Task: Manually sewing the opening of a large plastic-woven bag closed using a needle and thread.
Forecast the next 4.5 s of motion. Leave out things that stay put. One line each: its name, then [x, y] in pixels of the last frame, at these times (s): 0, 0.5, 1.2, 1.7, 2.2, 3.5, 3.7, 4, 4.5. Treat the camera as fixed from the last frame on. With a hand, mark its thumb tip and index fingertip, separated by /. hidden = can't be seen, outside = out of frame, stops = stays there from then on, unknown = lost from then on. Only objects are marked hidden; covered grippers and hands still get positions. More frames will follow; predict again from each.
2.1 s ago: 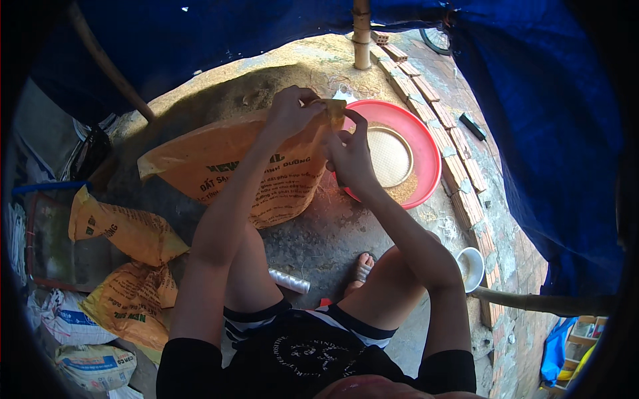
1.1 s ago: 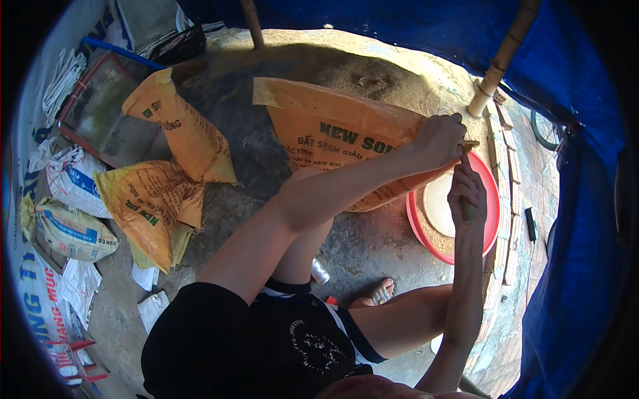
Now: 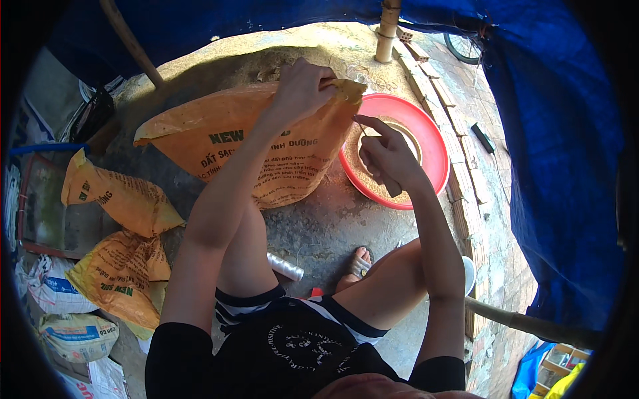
large orange woven NEW SOIL bag: [255, 145] [262, 144] [265, 143] [264, 142] [262, 143] [261, 145] [262, 147] [263, 147] [268, 143]
wooden-handled sewing needle: [381, 168] [377, 144] [380, 148] [372, 151] [367, 151] [380, 144] stops
length of white thread: hidden hidden hidden hidden [351, 114] [291, 95] [274, 138] [353, 109] hidden
left hand: [332, 90]/[331, 83] [343, 106]/[353, 85] [351, 118]/[348, 113] [347, 126]/[344, 121] [343, 114]/[339, 105] [221, 97]/[231, 99] [194, 167]/[198, 164] [236, 141]/[238, 134] [357, 88]/[345, 91]
right hand: [366, 140]/[356, 122] [368, 116]/[363, 104] [362, 119]/[357, 124] [358, 116]/[350, 119] [359, 115]/[352, 110] [371, 98]/[370, 99] [369, 99]/[367, 102] [367, 100]/[364, 105] [361, 105]/[359, 112]

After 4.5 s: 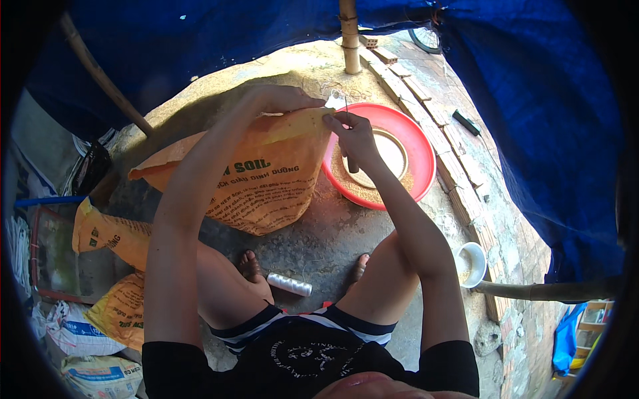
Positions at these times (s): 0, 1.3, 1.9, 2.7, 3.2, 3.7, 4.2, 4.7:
wooden-handled sewing needle: [351, 150] [346, 150] [341, 147] [337, 146] [341, 147] [350, 146] stops
length of white thread: hidden hidden [298, 118] [295, 117] [290, 116] [303, 127] [314, 137] [321, 138]
left hand: [320, 103]/[313, 108] [303, 131]/[296, 127] [272, 122]/[266, 122] [262, 116]/[257, 116] [258, 111]/[252, 111] [274, 171]/[270, 160] [282, 118]/[270, 108] [246, 127]/[251, 100]
right hand: [326, 118]/[328, 124] [327, 111]/[325, 118] [327, 110]/[322, 112] [327, 108]/[322, 110] [330, 108]/[325, 110] [340, 108]/[333, 111] [337, 110]/[334, 110] [332, 112]/[332, 111]

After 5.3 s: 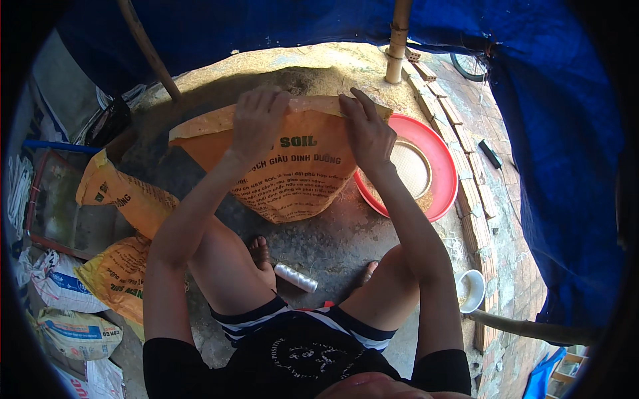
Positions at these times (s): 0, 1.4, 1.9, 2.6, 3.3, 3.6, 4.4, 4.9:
wooden-handled sewing needle: [363, 135] [393, 158] [392, 156] [389, 155] [389, 153] [387, 152] [356, 172] [400, 129]
left hand: [283, 110]/[284, 101] [186, 133]/[181, 122] [255, 86]/[250, 72] [333, 121]/[329, 109] [337, 120]/[333, 111] [332, 116]/[330, 108] [330, 117]/[329, 101] [325, 117]/[321, 108]
right hand: [348, 117]/[346, 100] [376, 121]/[386, 115] [373, 120]/[375, 123] [371, 118]/[371, 121] [380, 112]/[374, 119] [378, 112]/[374, 117] [343, 149]/[341, 143] [377, 121]/[387, 111]

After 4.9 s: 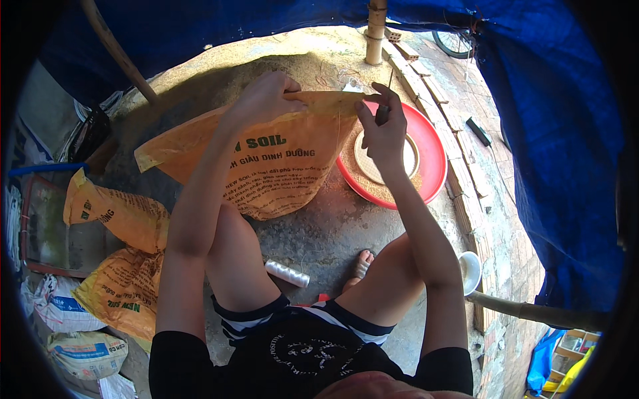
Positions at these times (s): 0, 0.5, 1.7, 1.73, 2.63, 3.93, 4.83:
wooden-handled sewing needle: [382, 115] [369, 126] [367, 128] [372, 126] [332, 148] [318, 149] [319, 149]
left hand: [300, 108]/[295, 98] [288, 107]/[291, 93] [312, 107]/[308, 93] [312, 107]/[308, 93] [310, 108]/[306, 94] [307, 100]/[312, 94] [317, 108]/[318, 102]
right hand: [356, 108]/[367, 97] [354, 112]/[357, 111] [359, 121]/[370, 99] [362, 121]/[375, 96] [326, 134]/[316, 132] [310, 126]/[304, 127] [308, 133]/[309, 130]

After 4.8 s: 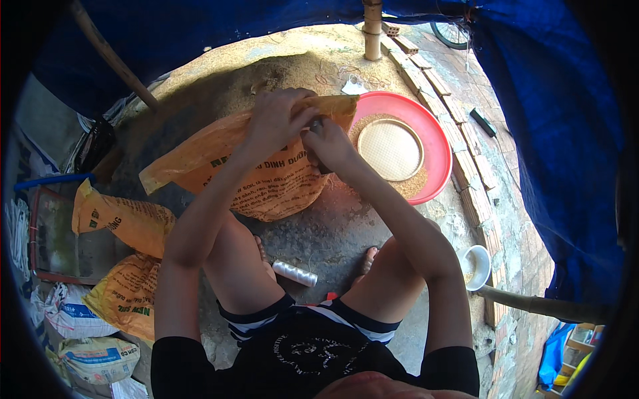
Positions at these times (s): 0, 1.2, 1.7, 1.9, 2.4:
wooden-handled sewing needle: [318, 148] [326, 170] [323, 168] [322, 172] [326, 168]
left hand: [313, 107]/[314, 101] [309, 145]/[333, 137] [300, 121]/[302, 118] [299, 120]/[300, 116] [295, 116]/[298, 110]
right hand: [305, 133]/[307, 129] [324, 178]/[316, 161] [315, 173]/[312, 155] [312, 170]/[310, 155] [318, 154]/[318, 149]

